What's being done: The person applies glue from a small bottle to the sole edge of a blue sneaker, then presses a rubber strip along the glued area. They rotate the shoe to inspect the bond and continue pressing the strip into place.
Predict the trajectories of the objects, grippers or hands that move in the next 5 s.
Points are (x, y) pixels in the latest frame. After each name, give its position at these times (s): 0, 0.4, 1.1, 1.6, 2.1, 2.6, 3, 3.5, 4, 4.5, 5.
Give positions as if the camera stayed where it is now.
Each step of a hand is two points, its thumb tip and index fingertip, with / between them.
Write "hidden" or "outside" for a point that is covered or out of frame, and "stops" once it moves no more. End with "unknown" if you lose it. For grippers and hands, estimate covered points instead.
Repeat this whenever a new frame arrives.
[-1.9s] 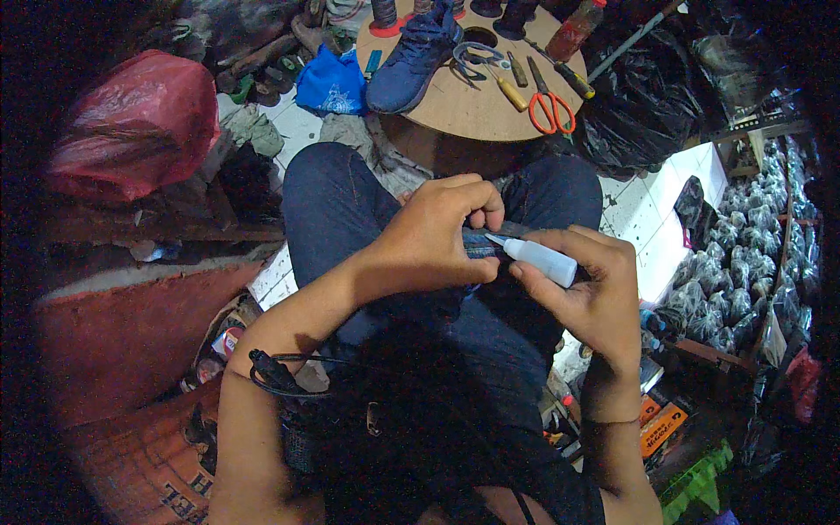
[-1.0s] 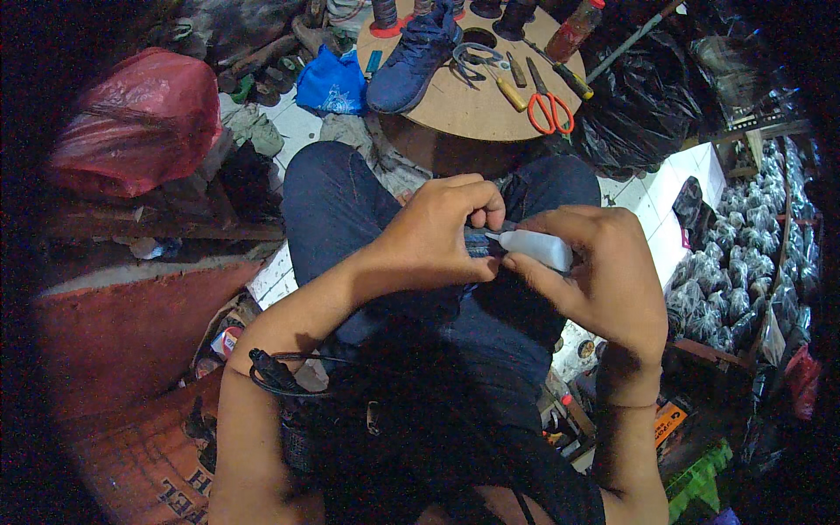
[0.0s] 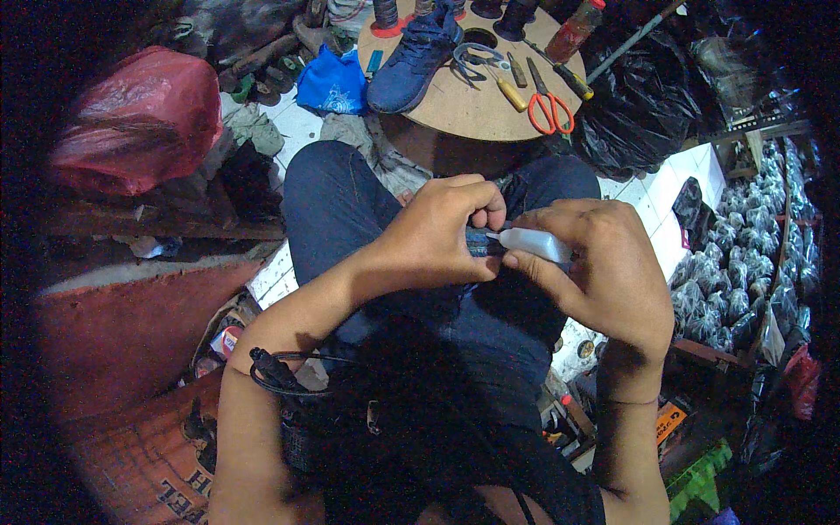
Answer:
small white glue bottle: (535, 244) (535, 241) (599, 229) (558, 255) (547, 248) (539, 237) (539, 234) (546, 236) (553, 248) stops
left hand: (497, 262)/(491, 225) (495, 261)/(490, 225) (491, 252)/(487, 213) (490, 249)/(488, 211) (490, 251)/(493, 209) (492, 255)/(495, 211) (494, 254)/(496, 212) (494, 254)/(497, 208) (493, 253)/(495, 205) stops
right hand: (522, 265)/(529, 235) (520, 260)/(529, 234) (573, 239)/(576, 219) (533, 255)/(546, 236) (525, 252)/(534, 233) (519, 253)/(528, 229) (517, 254)/(527, 226) (526, 252)/(534, 229) (529, 257)/(538, 236) (532, 254)/(540, 237) (535, 250)/(542, 234)

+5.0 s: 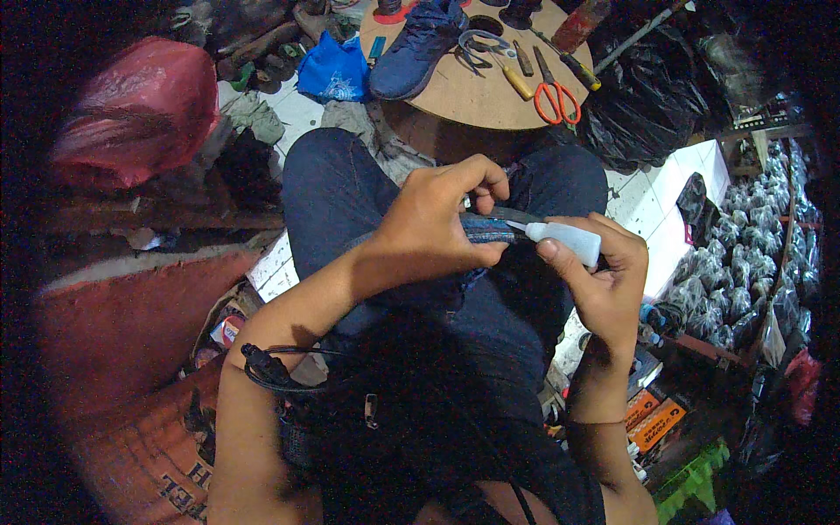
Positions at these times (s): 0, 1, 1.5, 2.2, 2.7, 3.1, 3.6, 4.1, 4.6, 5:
blue sneaker: (480, 232) (481, 210) (499, 189) (493, 205) (485, 240) (471, 237) (440, 249) (423, 256) (437, 265) (442, 261)
small white glue bottle: (564, 241) (655, 240) (645, 235) (645, 230) (633, 218) (560, 180) (552, 193) (538, 200) (556, 166) (556, 169)
left hand: (496, 245)/(497, 195) (485, 224)/(468, 168) (493, 239)/(481, 207) (480, 216)/(427, 138) (457, 187)/(418, 113) (441, 192)/(429, 139) (410, 196)/(435, 144) (407, 174)/(445, 137) (418, 184)/(457, 144) (446, 209)/(463, 146)
right hand: (542, 244)/(549, 227) (669, 243)/(649, 220) (662, 244)/(643, 209) (656, 243)/(640, 209) (634, 221)/(628, 191) (569, 180)/(546, 165) (558, 195)/(536, 172) (531, 195)/(518, 170) (497, 183)/(529, 131) (485, 204)/(522, 132)

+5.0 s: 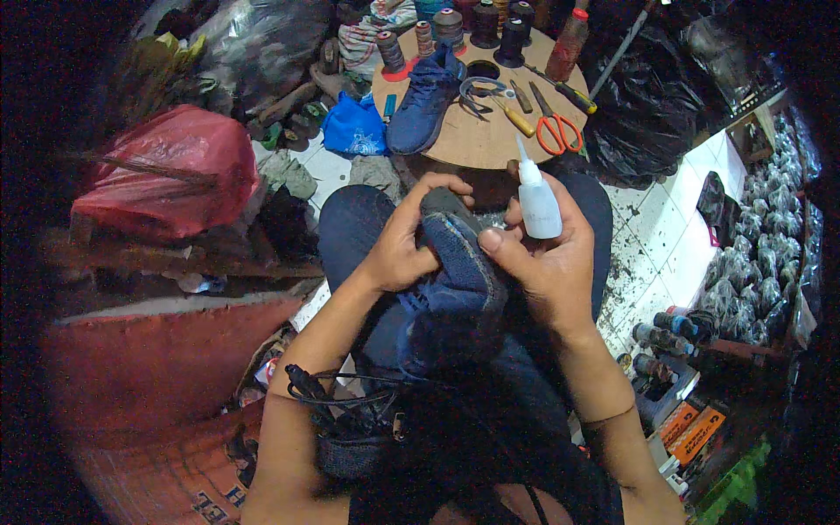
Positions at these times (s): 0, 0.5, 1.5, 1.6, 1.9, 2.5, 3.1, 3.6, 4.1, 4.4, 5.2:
blue sneaker: (454, 291) (441, 299) (430, 316) (432, 318) (435, 321) (437, 320) (438, 318) (434, 312) (432, 308) (429, 303) (431, 296)
small white glue bottle: (538, 201) (538, 211) (536, 290) (537, 284) (532, 266) (527, 265) (526, 247) (522, 249) (521, 256) (522, 265) (539, 270)
left hand: (455, 248)/(465, 192) (417, 288)/(460, 232) (424, 309)/(462, 261) (426, 311)/(464, 263) (430, 313)/(468, 262) (436, 313)/(470, 262) (440, 307)/(468, 258) (435, 304)/(468, 252) (435, 292)/(467, 248) (432, 287)/(462, 242) (434, 275)/(462, 230)
right hand: (480, 240)/(509, 174) (490, 239)/(518, 187) (513, 297)/(514, 262) (517, 300)/(515, 261) (500, 295)/(515, 257) (492, 293)/(517, 260) (475, 271)/(531, 259) (479, 267)/(525, 258) (484, 267)/(521, 255) (485, 271)/(520, 260) (502, 273)/(535, 263)

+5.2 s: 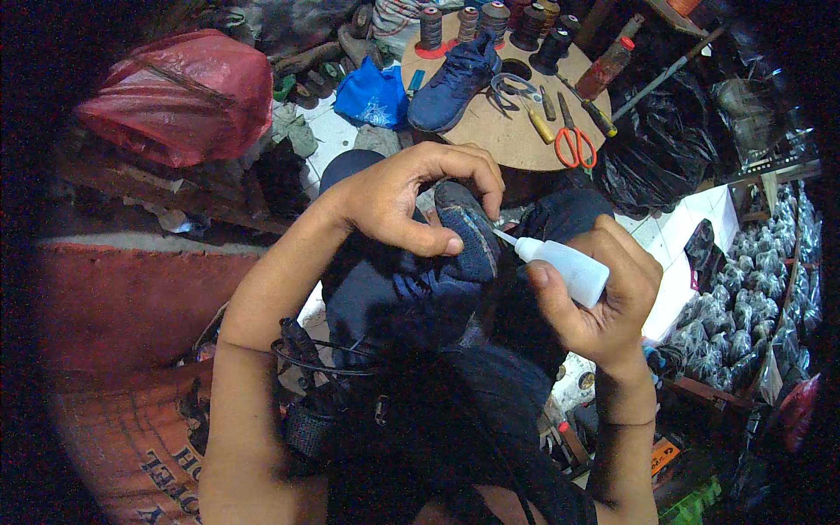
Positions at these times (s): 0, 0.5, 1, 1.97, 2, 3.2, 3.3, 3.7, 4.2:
right hand: (528, 265)/(560, 262) (537, 279)/(569, 260) (538, 277)/(566, 256) (536, 282)/(566, 271) (537, 280)/(568, 270) (531, 275)/(554, 270) (528, 275)/(551, 269) (535, 272)/(556, 269) (536, 277)/(555, 267)

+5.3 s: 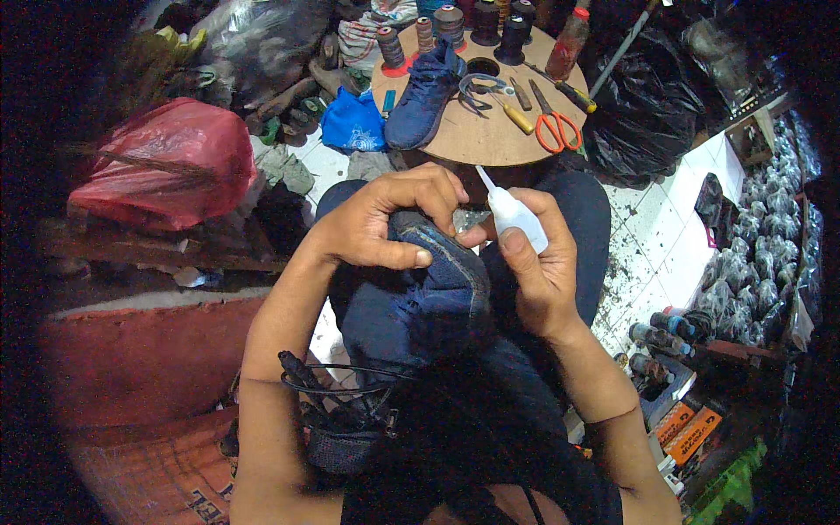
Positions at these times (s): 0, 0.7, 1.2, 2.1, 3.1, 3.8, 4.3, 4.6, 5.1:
blue sneaker: (441, 295) (444, 295) (442, 291) (443, 293) (443, 277) stops
small white glue bottle: (516, 219) (518, 223) (509, 222) (500, 221) (535, 201) (529, 197) (526, 199) stops
left hand: (423, 270)/(442, 235) (430, 270)/(445, 235) (432, 264)/(448, 231) (439, 271)/(448, 235) (422, 239)/(434, 202) (420, 232)/(437, 197) (420, 236)/(441, 208) stops
right hand: (500, 233)/(494, 199) (499, 232)/(492, 203) (504, 229)/(494, 200) (508, 230)/(495, 202) (532, 203)/(500, 193) (506, 196)/(489, 183) (509, 195)/(490, 184) stops

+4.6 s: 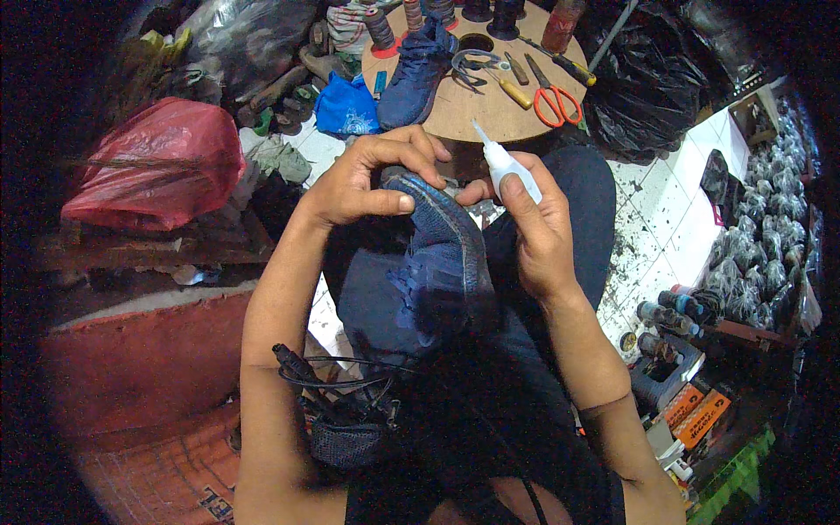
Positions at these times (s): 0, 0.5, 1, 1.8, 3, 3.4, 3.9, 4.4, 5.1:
blue sneaker: (440, 262) (441, 263) (442, 260) (441, 257) (440, 257) (448, 257) (454, 261) (457, 276) (445, 268)
small white glue bottle: (511, 172) (510, 175) (529, 135) (514, 95) (512, 106) stops
left hand: (410, 217)/(436, 185) (410, 217)/(436, 187) (414, 215)/(436, 187) (409, 210)/(433, 181) (413, 209)/(434, 181) (430, 205)/(444, 169) (452, 235)/(449, 194) (470, 250)/(470, 211) (437, 284)/(449, 242)
right hand: (504, 173)/(485, 161) (510, 173)/(482, 164) (526, 138)/(516, 129) (507, 105)/(516, 90) (516, 110)/(542, 87) (456, 222)/(470, 185) (484, 221)/(485, 200) (498, 243)/(499, 217) (464, 295)/(493, 239)

